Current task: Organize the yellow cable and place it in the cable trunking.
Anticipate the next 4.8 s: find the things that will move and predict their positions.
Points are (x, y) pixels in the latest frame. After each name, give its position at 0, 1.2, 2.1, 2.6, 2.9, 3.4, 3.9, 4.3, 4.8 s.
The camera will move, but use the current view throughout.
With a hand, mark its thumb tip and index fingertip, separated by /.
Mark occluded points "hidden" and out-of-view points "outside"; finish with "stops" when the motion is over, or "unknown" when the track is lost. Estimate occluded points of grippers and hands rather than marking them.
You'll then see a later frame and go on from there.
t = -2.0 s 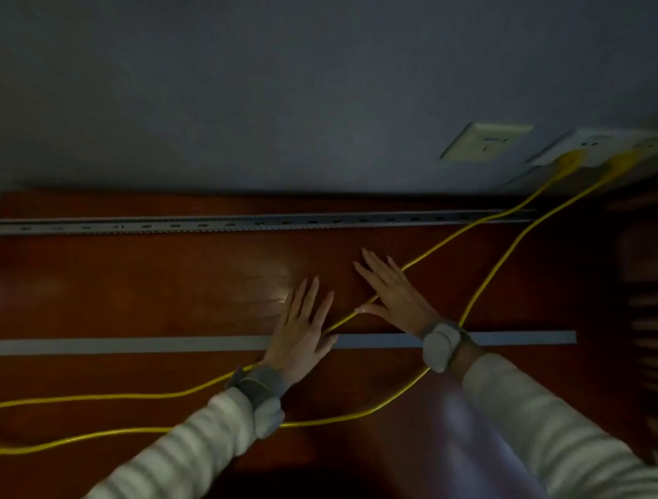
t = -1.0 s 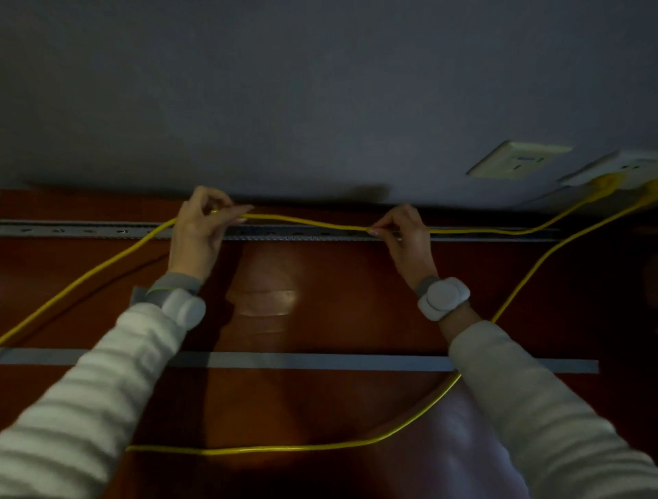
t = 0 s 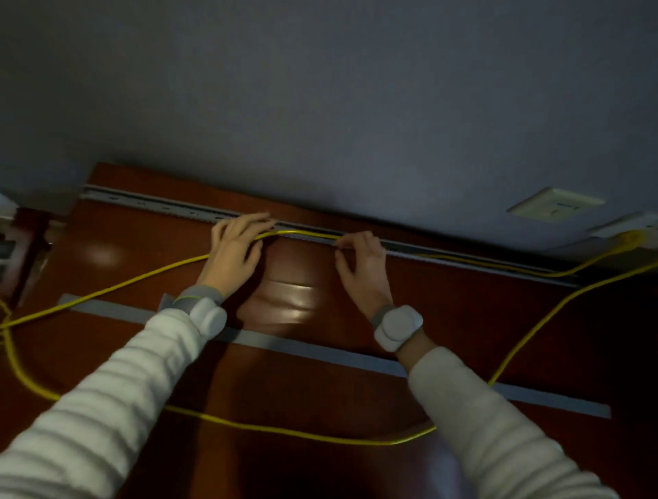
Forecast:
yellow cable: (306, 234) (301, 231) (333, 236) (334, 235) (345, 237) (303, 225) stops
yellow cable: (319, 438) (319, 438) (319, 438) (319, 438) (319, 438) (386, 352) (369, 324) (276, 244) (233, 216)
left hand: (256, 242)/(274, 222) (97, 198)/(97, 202) (118, 192)/(129, 179) (175, 190)/(175, 168) (323, 252)/(332, 237) (372, 371)/(370, 350) (329, 343)/(327, 337) (113, 258)/(105, 251) (140, 186)/(137, 197)
right hand: (342, 256)/(339, 246) (173, 215)/(182, 217) (196, 213)/(192, 195) (211, 228)/(215, 192) (335, 281)/(347, 249) (419, 373)/(413, 351) (412, 330)/(422, 324) (394, 254)/(396, 253) (262, 226)/(262, 222)

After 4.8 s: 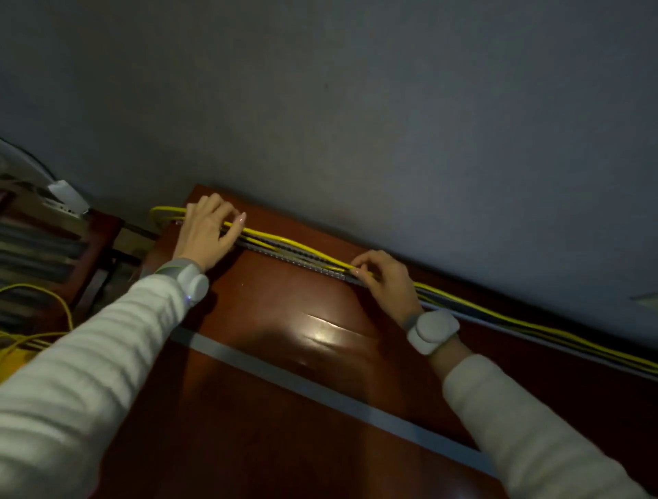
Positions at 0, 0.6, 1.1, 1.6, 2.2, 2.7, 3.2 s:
yellow cable: (324, 256) (340, 267) (353, 271) (343, 268) (391, 284) outside outside
left hand: (241, 214)/(232, 223) (260, 225)/(249, 218) (218, 230)/(169, 238) (224, 211)/(188, 203) (318, 245)/(293, 216) (421, 318)/(416, 279) (415, 308)/(420, 271)
right hand: (354, 271)/(354, 267) (368, 274)/(371, 268) (383, 285)/(384, 273) (358, 281)/(359, 267) (444, 314)/(453, 296) (555, 363)/(587, 342) (560, 367)/(593, 350)

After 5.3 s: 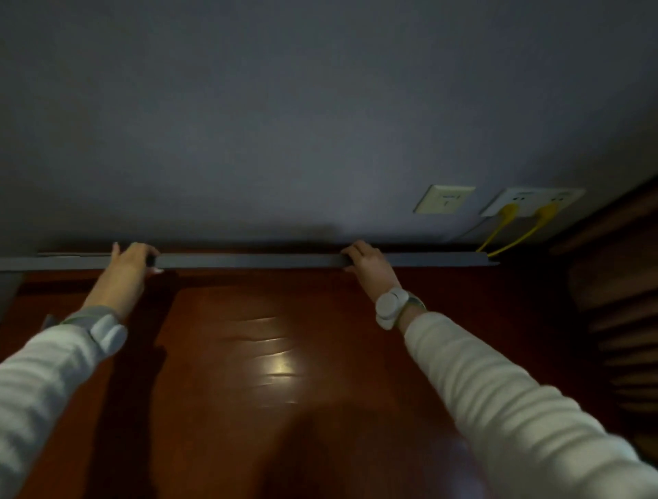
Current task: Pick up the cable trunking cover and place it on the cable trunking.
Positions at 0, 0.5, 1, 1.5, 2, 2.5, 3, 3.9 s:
long gray cable trunking cover: (242, 260) (239, 260) (247, 261) (257, 258) (265, 261) (267, 260) stops
left hand: (150, 272)/(159, 254) (155, 274)/(154, 260) (172, 272)/(169, 258) (183, 269)/(180, 253) (178, 275)/(180, 258) (180, 274)/(183, 253) (190, 272)/(187, 253) (199, 275)/(192, 250)
right hand: (349, 268)/(348, 253) (344, 265)/(339, 251) (347, 265)/(342, 250) (351, 264)/(350, 250) (370, 263)/(369, 252) (378, 266)/(376, 252) (375, 266)/(375, 252) (364, 272)/(371, 252)

